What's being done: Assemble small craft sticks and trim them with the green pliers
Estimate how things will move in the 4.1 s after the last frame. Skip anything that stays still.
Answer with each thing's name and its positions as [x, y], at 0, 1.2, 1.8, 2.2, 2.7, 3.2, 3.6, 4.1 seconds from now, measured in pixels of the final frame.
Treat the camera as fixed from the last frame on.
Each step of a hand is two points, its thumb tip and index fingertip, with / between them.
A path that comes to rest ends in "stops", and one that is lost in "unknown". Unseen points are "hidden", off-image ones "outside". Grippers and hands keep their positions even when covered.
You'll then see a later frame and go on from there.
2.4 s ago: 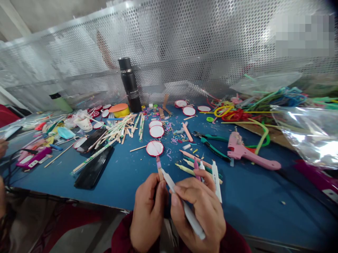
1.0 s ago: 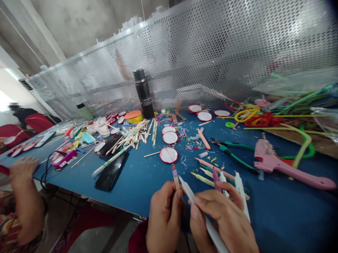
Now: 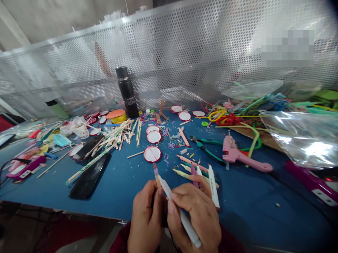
right hand: [175, 196]/[172, 201] [176, 198]/[172, 204] [175, 199]/[171, 204] [173, 200]/[171, 207] [172, 199]/[170, 207] [175, 198]/[173, 207] stops

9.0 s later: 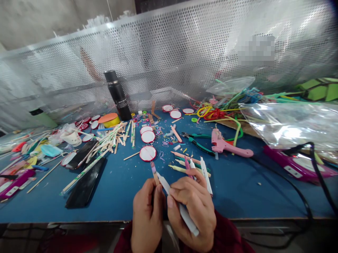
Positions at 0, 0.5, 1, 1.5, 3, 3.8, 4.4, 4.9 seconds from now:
white marker pen: [177, 204] [178, 203] [176, 205] [177, 204] [177, 203] [183, 194] [176, 204] [175, 203]
right hand: [173, 192]/[171, 200] [174, 192]/[172, 200] [172, 193]/[171, 202] [173, 193]/[171, 203] [174, 191]/[171, 200] [178, 189]/[172, 187] [171, 195]/[169, 200] [171, 193]/[169, 200]

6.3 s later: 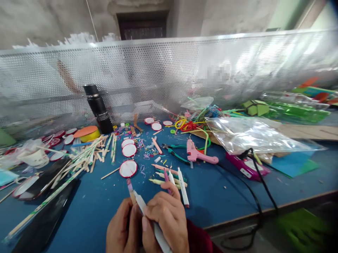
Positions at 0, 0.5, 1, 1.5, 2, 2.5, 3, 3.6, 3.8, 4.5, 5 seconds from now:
right hand: [151, 211]/[148, 221] [149, 213]/[145, 222] stops

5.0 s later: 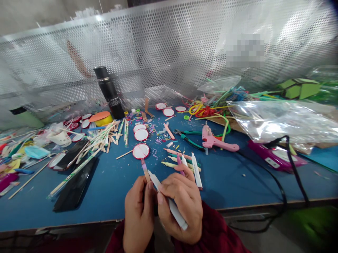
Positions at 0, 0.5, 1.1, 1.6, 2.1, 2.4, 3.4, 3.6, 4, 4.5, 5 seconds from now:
white marker pen: [167, 200] [167, 200] [167, 200] [167, 198] [166, 200] [164, 199] [153, 192] [154, 194] [153, 193] [149, 191] [150, 194]
left hand: [151, 182]/[154, 193] [150, 182]/[153, 194] [150, 182]/[153, 194] [150, 182]/[155, 194] [151, 182]/[155, 193] [151, 181]/[154, 192] [152, 184]/[154, 181] [151, 183]/[153, 180] [151, 179]/[151, 175] stops
right hand: [163, 191]/[162, 198] [162, 191]/[160, 198] [162, 190]/[160, 197] [162, 190]/[160, 196] [161, 191]/[159, 198] [160, 190]/[158, 197] [148, 190]/[150, 191] [148, 189]/[150, 189] [147, 186]/[149, 187] [145, 185]/[147, 186] [144, 190]/[146, 191]

